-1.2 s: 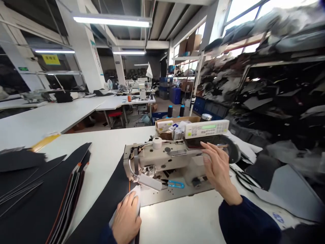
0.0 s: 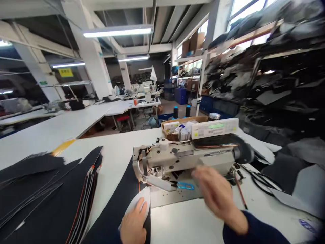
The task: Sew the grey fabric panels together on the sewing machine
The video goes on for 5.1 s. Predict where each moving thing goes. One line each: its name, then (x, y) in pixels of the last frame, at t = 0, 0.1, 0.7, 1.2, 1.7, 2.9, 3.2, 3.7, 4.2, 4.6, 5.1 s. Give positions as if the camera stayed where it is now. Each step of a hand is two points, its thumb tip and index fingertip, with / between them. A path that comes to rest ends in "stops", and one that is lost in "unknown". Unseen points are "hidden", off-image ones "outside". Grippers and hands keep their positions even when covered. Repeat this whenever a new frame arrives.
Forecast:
black and grey fabric panel with orange piping: (127, 207) (130, 200) (128, 204) (127, 198) (121, 202) (124, 201) (124, 198) (123, 194) (122, 190) (121, 184) (122, 180)
left hand: (137, 231)/(146, 204) (137, 231)/(147, 203) (137, 229)/(146, 204) (138, 216)/(145, 201) (141, 212)/(142, 194) (142, 216)/(143, 204) (140, 221)/(142, 202) (141, 211)/(142, 204) (141, 209)/(141, 202) (140, 213)/(141, 204) (140, 208)/(140, 201)
right hand: (198, 182)/(192, 180) (211, 154)/(207, 149) (203, 174)/(194, 168) (161, 241)/(150, 232) (144, 235)/(141, 226) outside outside outside outside/(133, 234) (140, 239)/(137, 235) (141, 235)/(138, 237)

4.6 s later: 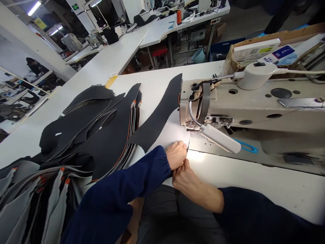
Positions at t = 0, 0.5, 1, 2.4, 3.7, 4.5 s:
black and grey fabric panel with orange piping: (164, 127) (164, 124) (163, 121) (162, 115) (159, 114) (158, 114)
left hand: (181, 157)/(183, 150) (182, 153)/(183, 147) (181, 148)/(183, 145) (182, 145)/(185, 141) (181, 145)/(184, 140) (182, 146)/(181, 145)
right hand: (181, 175)/(178, 170) (181, 172)/(178, 171) (175, 169)/(170, 162) (178, 158)/(175, 154) (182, 151)/(182, 144) (189, 149)/(187, 147)

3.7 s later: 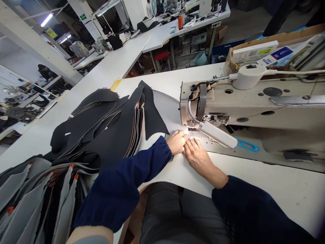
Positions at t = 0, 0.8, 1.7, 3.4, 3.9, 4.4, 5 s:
black and grey fabric panel with orange piping: (161, 114) (161, 114) (161, 110) outside hidden hidden hidden
left hand: (183, 144)/(186, 139) (184, 145)/(184, 144) (186, 138)/(188, 132) outside outside outside outside
right hand: (184, 150)/(184, 143) (190, 147)/(189, 146) (197, 147)/(193, 142) unknown

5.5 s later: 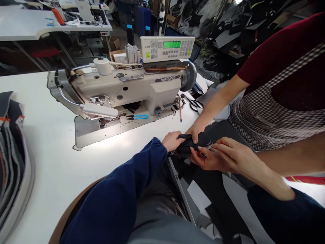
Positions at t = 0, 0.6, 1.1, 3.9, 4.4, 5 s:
black and grey fabric piece with white lining: (192, 142) (193, 147) (188, 157) (167, 175) (158, 185) (158, 188)
left hand: (184, 139)/(182, 140) (186, 141)/(184, 143) (187, 142)/(185, 143) (142, 153)/(136, 155) (138, 159)/(134, 163) (139, 167)/(137, 169)
right hand: (217, 150)/(212, 151) (201, 160)/(198, 138) (190, 167)/(190, 163) (184, 194)/(181, 199) (156, 181)/(156, 183) (160, 178)/(157, 176)

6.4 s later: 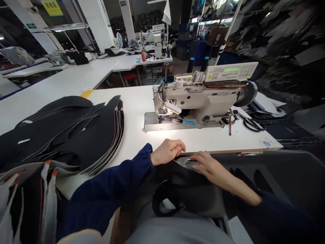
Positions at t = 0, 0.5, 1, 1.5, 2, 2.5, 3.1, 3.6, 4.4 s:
black and grey fabric piece with white lining: (190, 180) (184, 178) (171, 143) (151, 124) (100, 98) (112, 88) (134, 117) (137, 121) (136, 115)
left hand: (182, 150)/(183, 155) (172, 161)/(170, 160) (149, 134)/(157, 128) (119, 94)/(118, 80) outside (136, 123)/(136, 118) (149, 141)/(155, 135) (151, 142)/(155, 138) (151, 137)/(155, 127)
right hand: (196, 164)/(192, 159) (194, 156)/(196, 159) (173, 134)/(174, 131) (149, 87)/(158, 97) (97, 33)/(110, 41) (144, 109)/(151, 112) (160, 132)/(160, 135) (163, 137)/(157, 135) (162, 127)/(160, 123)

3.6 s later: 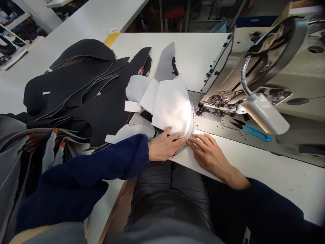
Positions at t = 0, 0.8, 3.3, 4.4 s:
black and grey fabric piece with white lining: (162, 108) (164, 97) (174, 89) (176, 91)
left hand: (174, 149)/(183, 145) (176, 141)/(189, 127) (194, 132)/(210, 124) (191, 137)/(207, 128)
right hand: (196, 149)/(187, 142) (201, 131)/(199, 123) outside (280, 192)/(262, 180)

